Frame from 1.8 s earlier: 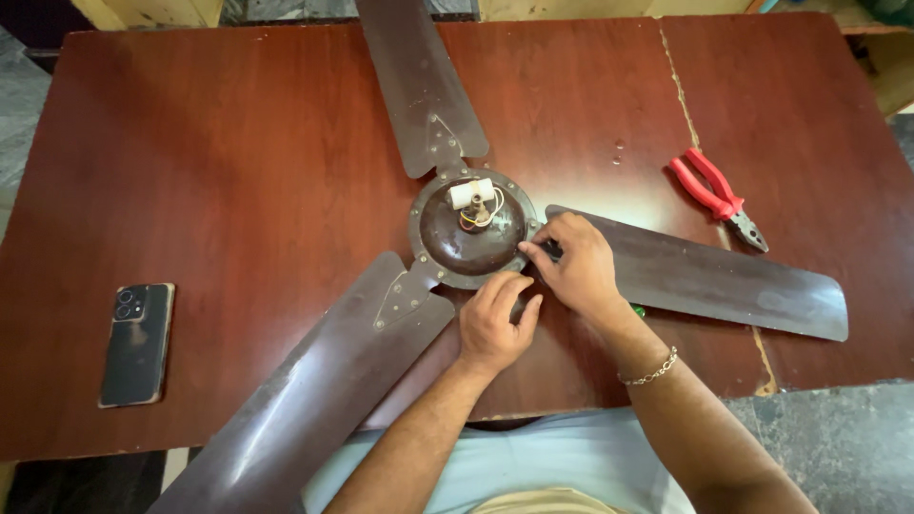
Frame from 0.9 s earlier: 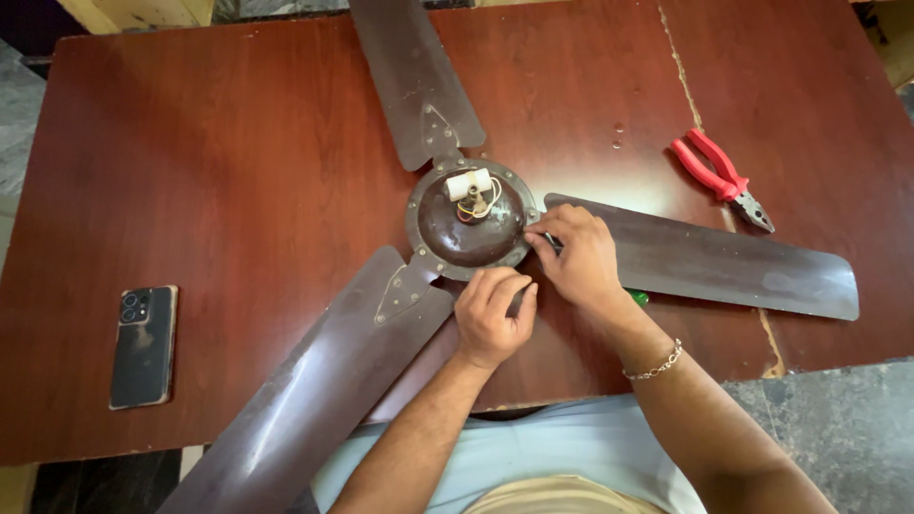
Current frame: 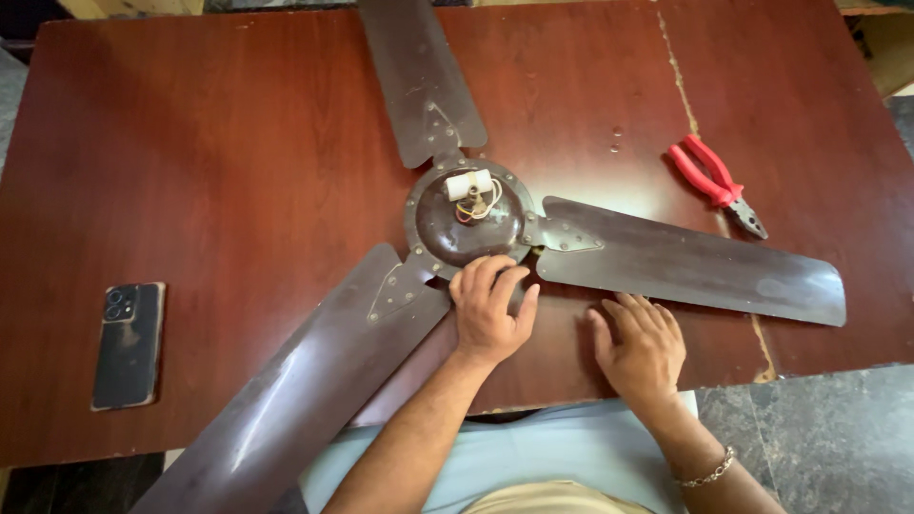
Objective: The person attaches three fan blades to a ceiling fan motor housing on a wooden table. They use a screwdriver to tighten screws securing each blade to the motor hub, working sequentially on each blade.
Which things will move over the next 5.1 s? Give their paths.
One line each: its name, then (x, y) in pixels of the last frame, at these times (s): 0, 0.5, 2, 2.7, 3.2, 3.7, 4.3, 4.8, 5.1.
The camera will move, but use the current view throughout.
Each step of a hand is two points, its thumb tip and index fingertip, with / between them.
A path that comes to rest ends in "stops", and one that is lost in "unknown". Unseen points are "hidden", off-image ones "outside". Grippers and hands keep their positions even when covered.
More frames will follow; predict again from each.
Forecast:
green-handled screwdriver with yellow shaft: (598, 291) (570, 285) (593, 179) (566, 174) (550, 177) stops
right hand: (595, 311)/(609, 299) (572, 295)/(593, 283) (604, 179)/(643, 134) (568, 175)/(595, 130) (553, 166)/(563, 134) (563, 163)/(578, 138) (554, 163)/(572, 134) stops

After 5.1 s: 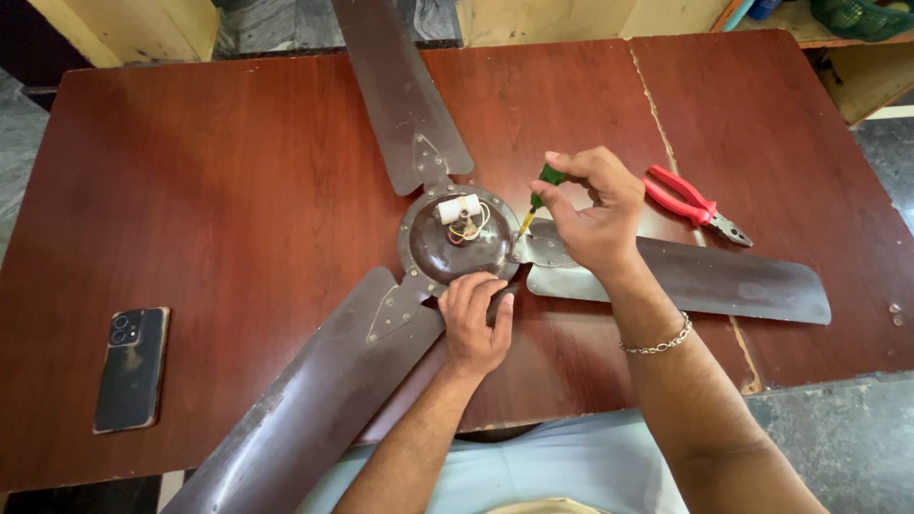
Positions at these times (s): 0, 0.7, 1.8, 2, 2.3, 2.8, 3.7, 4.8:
green-handled screwdriver with yellow shaft: (538, 196) (537, 194) (560, 218) (557, 219) (544, 231) (530, 244) (541, 228) (547, 227)
right hand: (536, 183)/(547, 157) (537, 186)/(549, 153) (562, 208)/(591, 175) (560, 210)/(587, 178) (535, 230)/(564, 202) (516, 250)/(539, 226) (538, 209)/(560, 200) (540, 219)/(564, 187)

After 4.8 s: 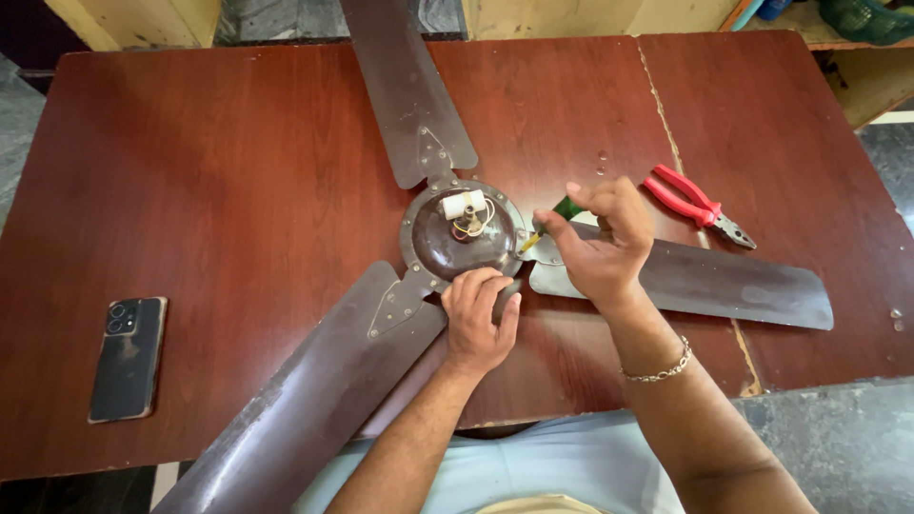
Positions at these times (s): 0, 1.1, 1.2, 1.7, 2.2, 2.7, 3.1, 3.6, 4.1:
green-handled screwdriver with yellow shaft: (551, 221) (549, 209) (549, 210) (548, 208) (618, 289) (552, 322) stops
left hand: (517, 298)/(510, 279) (533, 311)/(512, 276) (534, 313)/(511, 276) (539, 316)/(510, 274) (531, 311)/(505, 273) (533, 312)/(504, 272) (518, 297)/(478, 262) (495, 251)/(437, 204) (498, 254)/(445, 209)
right hand: (544, 213)/(570, 181) (551, 197)/(573, 172) (550, 197)/(572, 173) (548, 198)/(566, 165) (653, 276)/(693, 260) (567, 335)/(575, 328) (560, 327)/(566, 312) (557, 330)/(565, 316) (561, 332)/(569, 337)

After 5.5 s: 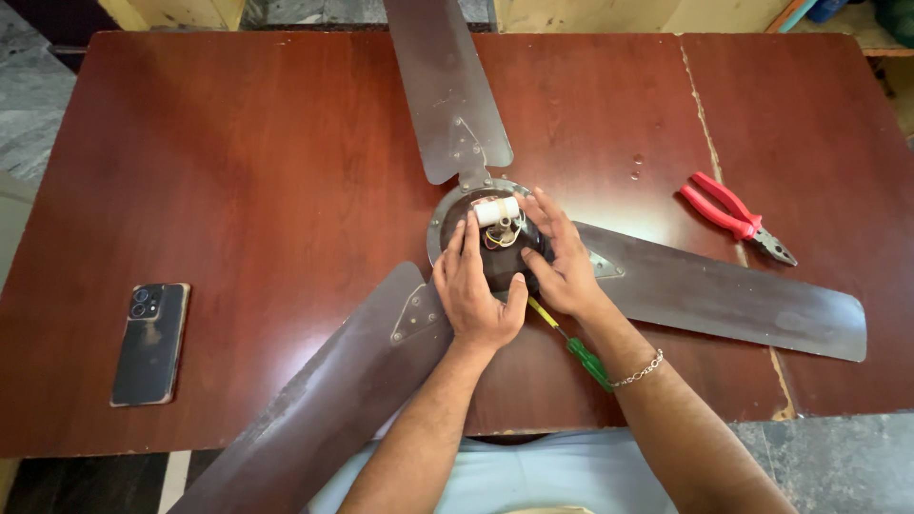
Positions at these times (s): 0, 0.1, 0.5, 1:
left hand: (519, 278)/(471, 218) (520, 279)/(471, 218) (522, 274)/(482, 221) (525, 277)/(498, 230)
right hand: (527, 254)/(538, 191) (528, 256)/(538, 192) (556, 285)/(564, 254) (563, 360)/(580, 337)

